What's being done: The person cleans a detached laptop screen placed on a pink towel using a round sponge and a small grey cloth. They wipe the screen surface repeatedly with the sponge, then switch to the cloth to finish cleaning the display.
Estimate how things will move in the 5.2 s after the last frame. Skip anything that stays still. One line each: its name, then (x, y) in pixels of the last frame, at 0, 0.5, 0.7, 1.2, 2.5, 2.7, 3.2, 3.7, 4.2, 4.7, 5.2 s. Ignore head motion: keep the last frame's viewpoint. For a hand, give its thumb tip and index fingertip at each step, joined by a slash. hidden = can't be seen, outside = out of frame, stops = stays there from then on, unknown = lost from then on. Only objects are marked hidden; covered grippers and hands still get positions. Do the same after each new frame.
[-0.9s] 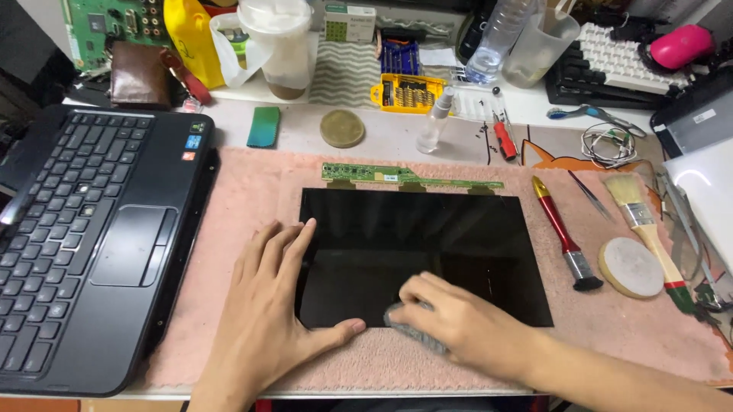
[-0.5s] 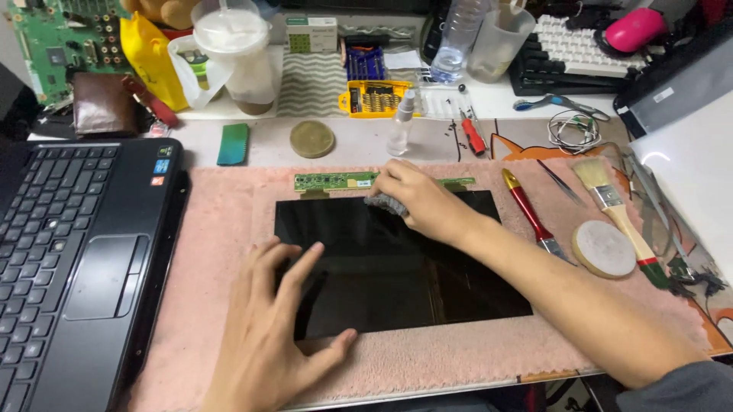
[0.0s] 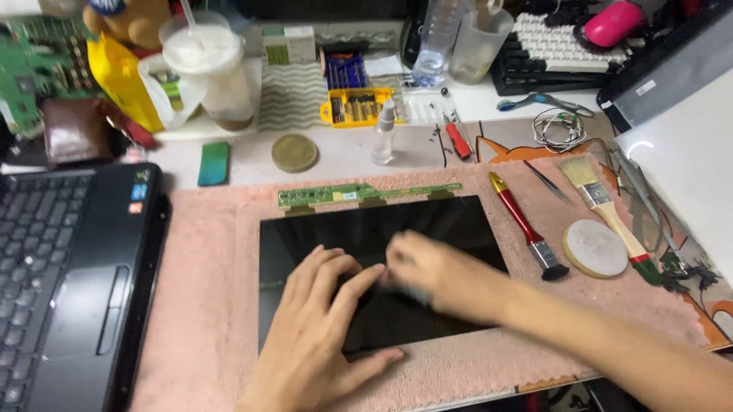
small grey cloth: (403, 286) (421, 313) (429, 317) (435, 275) (462, 200) (470, 231) (478, 212) (421, 206) (270, 227) (421, 218) (391, 226)
left hand: (404, 352)/(378, 269) (406, 344)/(392, 262) (404, 343)/(394, 269) (405, 339)/(385, 329) (402, 339)/(382, 337) (403, 337)/(381, 328) (250, 270)/(234, 252) (233, 256)/(220, 231) (229, 257)/(217, 224) (209, 259)/(203, 222) (197, 266)/(190, 220)
right hand: (405, 277)/(391, 279) (441, 306)/(408, 306) (441, 324)/(413, 318) (460, 280)/(421, 267) (492, 213)/(449, 200) (488, 244)/(451, 228) (467, 209)/(477, 217) (427, 211)/(430, 207) (287, 230)/(276, 218) (438, 237)/(424, 221) (410, 243)/(396, 224)

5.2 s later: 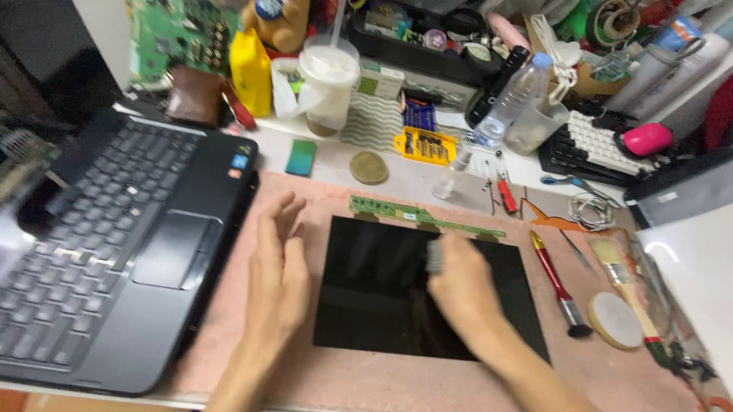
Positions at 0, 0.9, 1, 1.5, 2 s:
small grey cloth: (435, 256) (508, 279) (463, 275) (396, 281) (391, 298)
left hand: (290, 239)/(294, 199) (267, 209)/(278, 189) (258, 202)/(273, 183) (253, 203)/(261, 186) (270, 207)/(280, 192)
right hand: (450, 276)/(441, 256) (520, 301)/(519, 249) (481, 299)/(474, 276) (414, 302)/(411, 281) (411, 316)/(407, 302)

